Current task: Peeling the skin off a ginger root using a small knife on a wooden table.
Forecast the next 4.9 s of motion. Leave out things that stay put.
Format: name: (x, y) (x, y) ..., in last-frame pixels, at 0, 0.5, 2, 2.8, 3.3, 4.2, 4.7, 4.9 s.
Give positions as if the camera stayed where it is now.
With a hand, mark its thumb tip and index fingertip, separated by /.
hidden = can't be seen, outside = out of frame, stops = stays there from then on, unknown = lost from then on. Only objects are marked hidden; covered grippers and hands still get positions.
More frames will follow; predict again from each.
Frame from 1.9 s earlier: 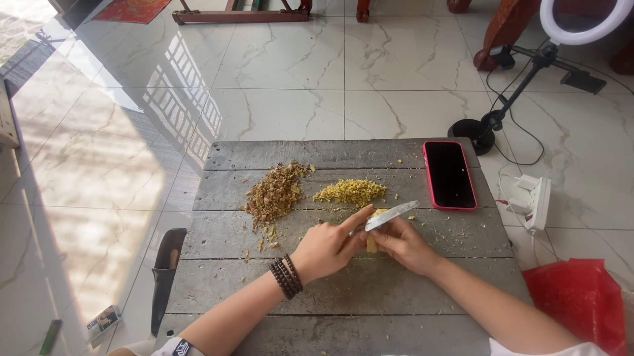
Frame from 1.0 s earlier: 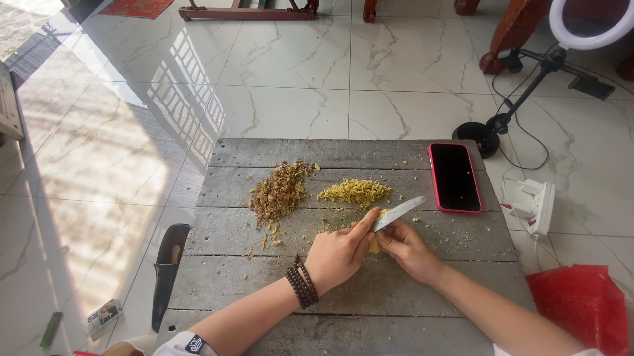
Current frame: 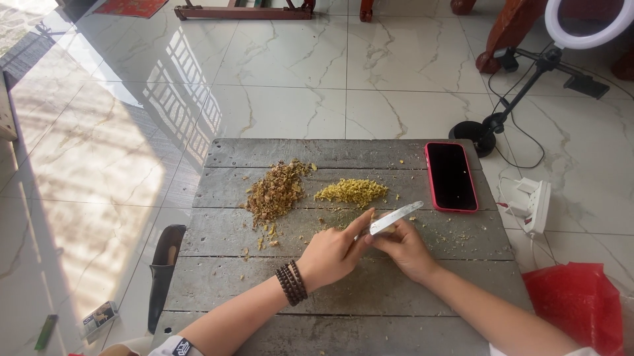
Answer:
left hand: (370, 240)/(374, 209) (365, 242)/(374, 215) (357, 232)/(354, 192) (363, 243)/(365, 197) (361, 237)/(362, 195) (363, 244)/(369, 201) stops
right hand: (366, 240)/(371, 225) (367, 240)/(372, 227) (384, 219)/(371, 206) (386, 215)/(367, 208) (384, 221)/(368, 214) (382, 223)/(366, 214) stops

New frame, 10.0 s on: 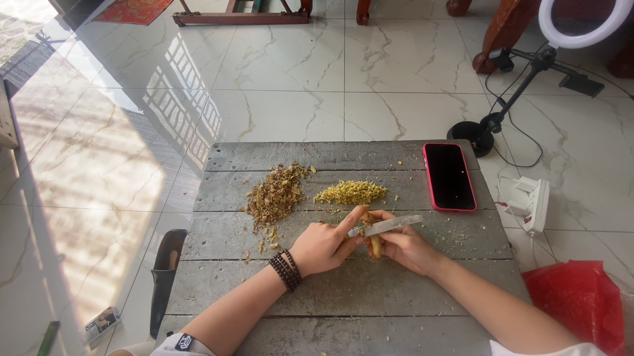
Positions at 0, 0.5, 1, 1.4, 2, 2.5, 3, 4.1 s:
small knife with yellow handle: (369, 229) (368, 234) (367, 233) (368, 234) (369, 229) (373, 228) (334, 190) (373, 229)
left hand: (360, 241)/(365, 204) (359, 243)/(367, 207) (358, 241)/(368, 210) (358, 243)/(369, 211) (357, 242)/(365, 211) (359, 239)/(377, 213) (330, 209)/(324, 179) (360, 240)/(375, 208)

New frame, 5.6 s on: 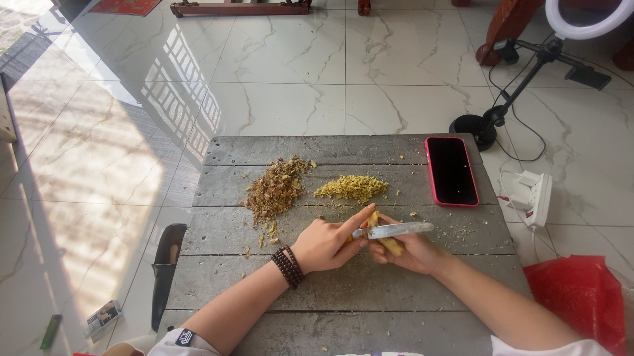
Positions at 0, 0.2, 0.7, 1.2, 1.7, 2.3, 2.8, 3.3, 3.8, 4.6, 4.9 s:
small knife with yellow handle: (373, 232) (374, 235) (375, 234) (377, 233) (376, 230) (375, 235) (378, 233) (376, 227) (377, 229) (374, 225) (370, 219)
left hand: (362, 242)/(372, 203) (363, 245)/(373, 204) (362, 244)/(372, 206) (364, 242)/(376, 208) (364, 242)/(374, 206) (363, 243)/(375, 205) (365, 244)/(377, 206) (364, 240)/(373, 205) (364, 242)/(372, 205) (364, 237)/(372, 207) (362, 229)/(369, 203)

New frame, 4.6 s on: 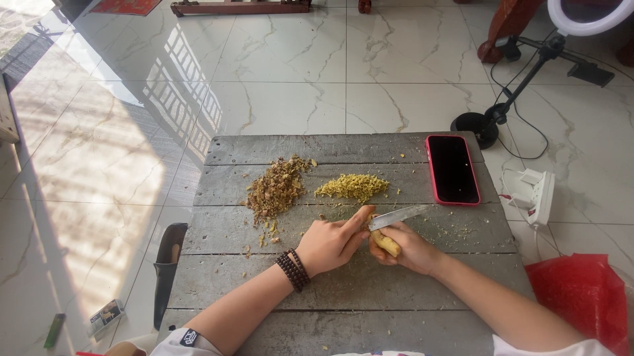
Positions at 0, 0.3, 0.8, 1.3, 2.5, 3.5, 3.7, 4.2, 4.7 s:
small knife with yellow handle: (374, 223) (370, 218) (326, 179) (311, 179) (364, 216) (367, 227) (366, 228) (365, 225) (367, 216)
piece of ginger root: (382, 238) (382, 239) (369, 232) (367, 231) (364, 228) (367, 232) (366, 233) (365, 230) (367, 225)
left hand: (364, 236)/(372, 206) (362, 228)/(369, 202) (326, 195)/(316, 173) (317, 188)/(313, 186) (357, 227)/(363, 193) (360, 235)/(367, 202) stops
right hand: (377, 229)/(366, 230) (377, 223)/(360, 223) (376, 227)/(360, 218) stops

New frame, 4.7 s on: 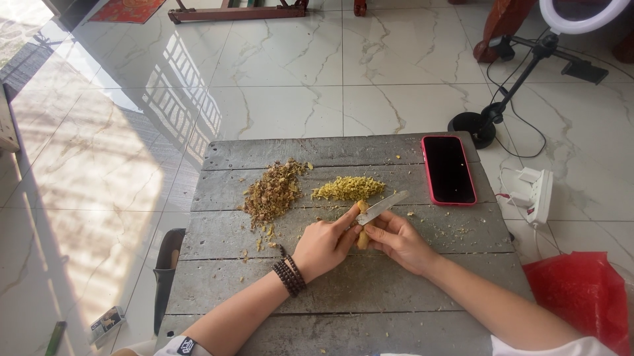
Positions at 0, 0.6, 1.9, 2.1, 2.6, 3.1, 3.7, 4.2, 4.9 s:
small knife with yellow handle: (364, 218) (364, 223) (356, 206) (338, 194) (342, 196) (363, 226) (362, 225) (363, 222) (353, 207)
left hand: (356, 233)/(361, 205) (356, 233)/(360, 199) (349, 221)/(354, 193) (347, 214)/(345, 210) (343, 222)/(345, 213) (356, 234)/(359, 201) (355, 235)/(357, 198) (357, 235)/(359, 201) (351, 219)/(353, 197)
right hand: (366, 229)/(359, 218) (369, 231)/(358, 212) (371, 222)/(359, 210) (369, 225)/(358, 209) (371, 224)/(363, 208) (373, 224)/(362, 203) (370, 228)/(361, 203) (371, 225)/(362, 208) (372, 226)/(366, 208)

